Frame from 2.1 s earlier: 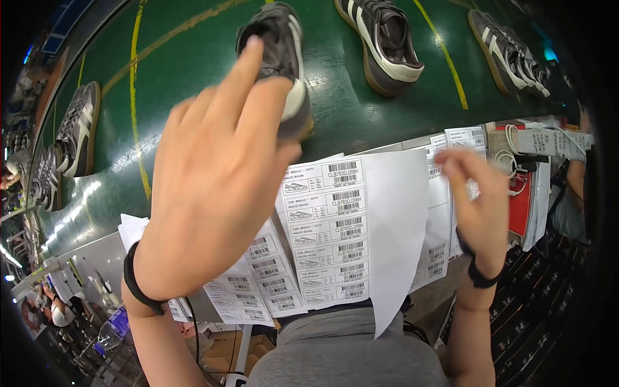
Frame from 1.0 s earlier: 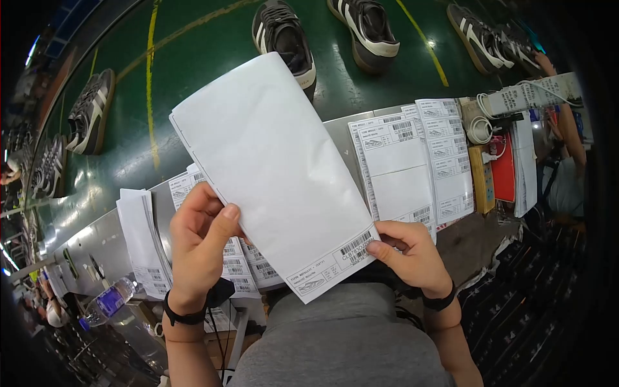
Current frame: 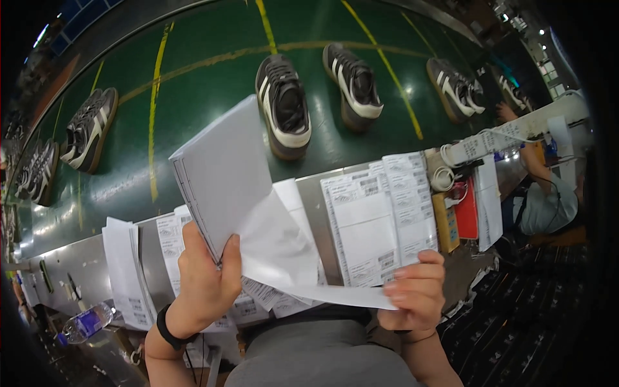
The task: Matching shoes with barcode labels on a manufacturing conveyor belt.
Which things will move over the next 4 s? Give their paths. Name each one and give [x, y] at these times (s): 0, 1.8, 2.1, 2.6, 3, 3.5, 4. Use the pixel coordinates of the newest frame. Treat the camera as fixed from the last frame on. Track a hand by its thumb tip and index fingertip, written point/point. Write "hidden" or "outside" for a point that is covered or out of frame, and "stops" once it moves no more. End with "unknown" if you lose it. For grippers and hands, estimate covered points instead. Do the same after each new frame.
grey sneaker with white stripes: [94, 131] [94, 131] [94, 131] [94, 131] [94, 131] [106, 129] [195, 114]
grey sneaker with white stripes: [77, 126] [77, 126] [77, 126] [77, 126] [77, 126] [87, 121] [133, 121]
stack of barcode label sheets: [237, 198] [300, 260] [253, 250] [241, 274] [251, 265] [238, 263] [238, 263]
white barcode label: [343, 296] [386, 66] stops
left hand: [230, 237]/[211, 213] [299, 289]/[219, 193] [236, 337]/[247, 240] [235, 279]/[250, 251] [175, 210]/[140, 165] [101, 174]/[91, 163] [194, 183]/[177, 161]
right hand: [370, 288]/[377, 286] [343, 378]/[316, 307] [294, 294]/[338, 225] [311, 319]/[322, 272] [296, 287]/[303, 252] [289, 255]/[293, 220] [260, 232]/[253, 199]

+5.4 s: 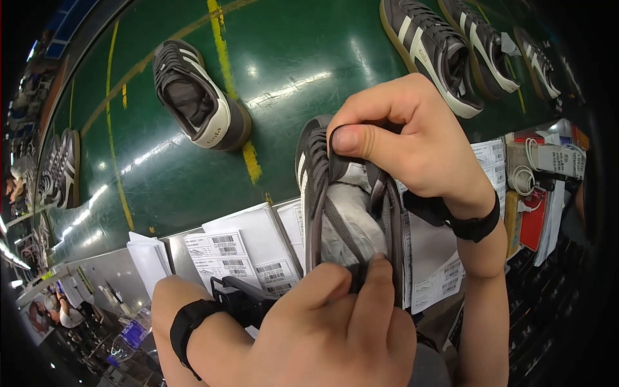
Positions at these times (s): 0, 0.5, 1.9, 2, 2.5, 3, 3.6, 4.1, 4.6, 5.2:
grey sneaker with white stripes: [348, 203] [311, 69] [381, 83] stops
grey sneaker with white stripes: [200, 95] [200, 95] [241, 241] [234, 251] [249, 242] [221, 88] [258, 70] stops
stack of barcode label sheets: [355, 284] [355, 284] [355, 284] [355, 284] [355, 284] [355, 284] [340, 304] [333, 320] [332, 316] [325, 314]
white barcode label: hidden hidden hidden hidden hidden [314, 219] [341, 269] [333, 311] [333, 313] [391, 320]
left hand: [390, 325]/[376, 322] [343, 172]/[331, 152] [307, 347]/[277, 346] [313, 358]/[282, 359] [306, 355]/[270, 355] [239, 203]/[234, 169] [304, 324]/[298, 307] [302, 346]/[289, 337] [301, 345]/[290, 337] [310, 345]/[305, 329]
right hand: [336, 146]/[335, 146] [329, 91]/[327, 82] [275, 217]/[242, 202] [274, 207]/[248, 207] [243, 175]/[243, 175] [335, 222]/[335, 199] [399, 263]/[419, 226] [388, 296]/[418, 293] [397, 299]/[407, 280] [373, 313]/[387, 318]

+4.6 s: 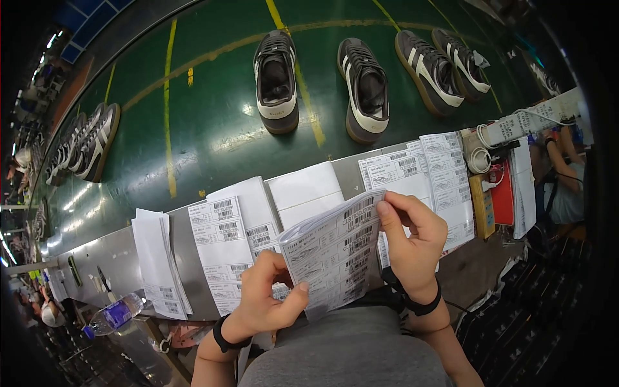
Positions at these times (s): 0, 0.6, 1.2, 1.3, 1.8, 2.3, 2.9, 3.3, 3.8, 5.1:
grey sneaker with white stripes: [364, 90] [364, 90] [364, 90] [364, 90] [374, 85] [354, 60] stops
grey sneaker with white stripes: [99, 142] [99, 142] [99, 142] [99, 142] [99, 142] [99, 142] [99, 142] [106, 133] [164, 112] [239, 99]
grey sneaker with white stripes: hidden [86, 138] [86, 138] [86, 138] [86, 138] [86, 138] [86, 138] [91, 132] [140, 133] [166, 123]
stack of barcode label sheets: [331, 252] [324, 253] [317, 246] [304, 242] stops
white barcode label: [332, 223] [377, 203] [471, 114] [414, 78] [355, 39] stops
left hand: [303, 280]/[293, 269] [312, 276]/[307, 258] [296, 232]/[274, 215] [282, 238]/[257, 209] [239, 253]/[216, 224] [134, 182]/[115, 167] [95, 167]/[79, 157] [92, 167]/[89, 166] [166, 151]/[156, 154] [252, 151]/[244, 140]
right hand: [382, 209]/[385, 191] [365, 224]/[375, 207] [443, 104]/[461, 99] [403, 75]/[420, 71] [378, 131]/[391, 118] [344, 154]/[349, 117] [356, 237]/[357, 225] [343, 250]/[348, 222] [335, 242]/[340, 218] [237, 100]/[235, 91]

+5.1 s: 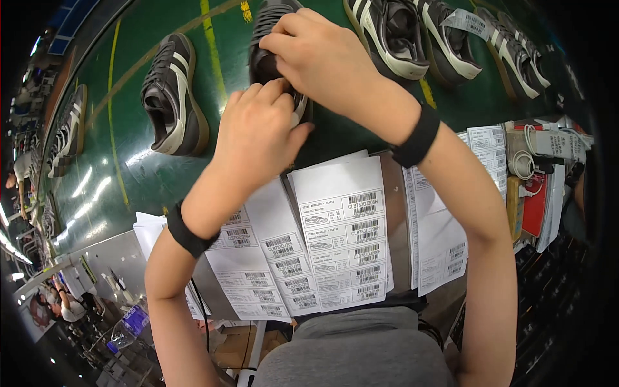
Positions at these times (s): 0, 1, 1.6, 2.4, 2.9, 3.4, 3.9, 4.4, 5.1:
grey sneaker with white stripes: [278, 53] [321, 191] [326, 167] [340, 36] stops
grey sneaker with white stripes: [174, 95] [174, 95] [174, 95] [215, 208] [236, 205] [221, 87] stops
stack of barcode label sheets: [343, 234] [343, 234] [343, 234] [343, 234] [343, 234] [337, 254] [273, 335] [277, 309] [332, 265]
white barcode label: hidden hidden hidden hidden hidden hidden [330, 251] [330, 251] [418, 110]
left hand: [302, 126]/[291, 111] [361, 306]/[332, 307] [354, 289]/[341, 278] [283, 335]/[249, 319] [287, 329]/[258, 309] [285, 236]/[283, 177] [213, 323]/[245, 324] [236, 319]/[251, 299] [307, 244]/[303, 226]
right hand: [280, 57]/[277, 44] [281, 150]/[286, 143] [294, 137]/[297, 125] [239, 196]/[214, 174] [214, 146]/[239, 154] [367, 223]/[368, 187] [369, 251]/[371, 240] [357, 262]/[365, 243] [474, 147]/[477, 136]

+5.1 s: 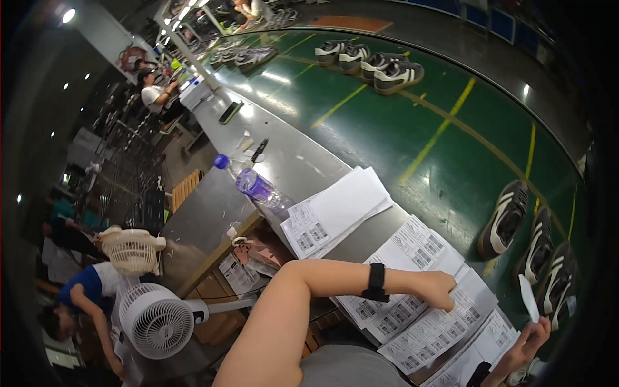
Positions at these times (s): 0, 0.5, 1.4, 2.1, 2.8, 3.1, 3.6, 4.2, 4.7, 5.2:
grey sneaker with white stripes: [535, 247] [540, 255] [505, 294] [535, 258] [539, 259] [557, 302] stops
grey sneaker with white stripes: [504, 219] [515, 222] [463, 157] [463, 157] [470, 174] [479, 195] [494, 240] [504, 311] [534, 309] [560, 273]
white barcode label: [528, 298] [537, 272] [547, 221] [575, 210] [535, 221] [539, 166] [539, 198] [535, 239] [543, 264] hidden
left hand: [442, 307]/[443, 298] [498, 260]/[508, 223] [480, 336]/[509, 278] [489, 231]/[514, 201] [459, 194]/[465, 181] [469, 206]/[479, 188] [432, 168]/[435, 162] [492, 344]/[503, 323] [509, 358]/[515, 348] [521, 297]/[536, 289]
right hand: [530, 327]/[534, 324] [547, 260]/[563, 242] [517, 276]/[542, 235] [537, 249]/[562, 224] [496, 235]/[531, 219] [496, 198]/[523, 179] [510, 269]/[539, 261] [509, 284]/[533, 253] [538, 294]/[545, 269] unknown

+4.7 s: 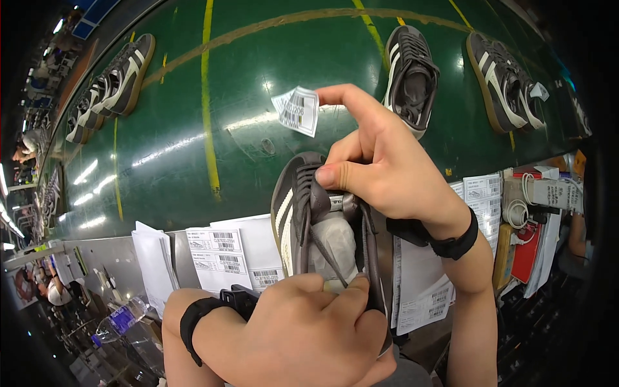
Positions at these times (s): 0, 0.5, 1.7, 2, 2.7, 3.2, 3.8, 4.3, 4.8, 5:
grey sneaker with white stripes: [327, 237] [321, 96] stops
grey sneaker with white stripes: [130, 74] [130, 74] [130, 74] [140, 69] [218, 132] [218, 125] [255, 297] [259, 282] [226, 87] [226, 105]
grey sneaker with white stripes: [109, 82] [109, 82] [109, 82] [117, 69] [161, 129] [178, 137] [178, 137] [178, 137] [180, 128] [197, 204]
white barcode label: [297, 109] [433, 326] [444, 78] stops
left hand: [356, 339]/[348, 330] [302, 210]/[316, 170] [145, 110]/[123, 78] [129, 108]/[119, 90] [228, 201]/[211, 170] [265, 207]/[247, 199] [300, 378]/[279, 371] [303, 367]/[282, 362] [216, 182]/[195, 165] [222, 265]/[193, 241]
right hand: [330, 172]/[313, 107] [523, 346]/[477, 308] [328, 319]/[323, 296] [331, 305]/[324, 287] [330, 304]/[321, 282] [255, 157]/[248, 126] [265, 236]/[257, 239] [250, 218]/[258, 219] [219, 110]/[214, 95] [196, 185]/[179, 155]

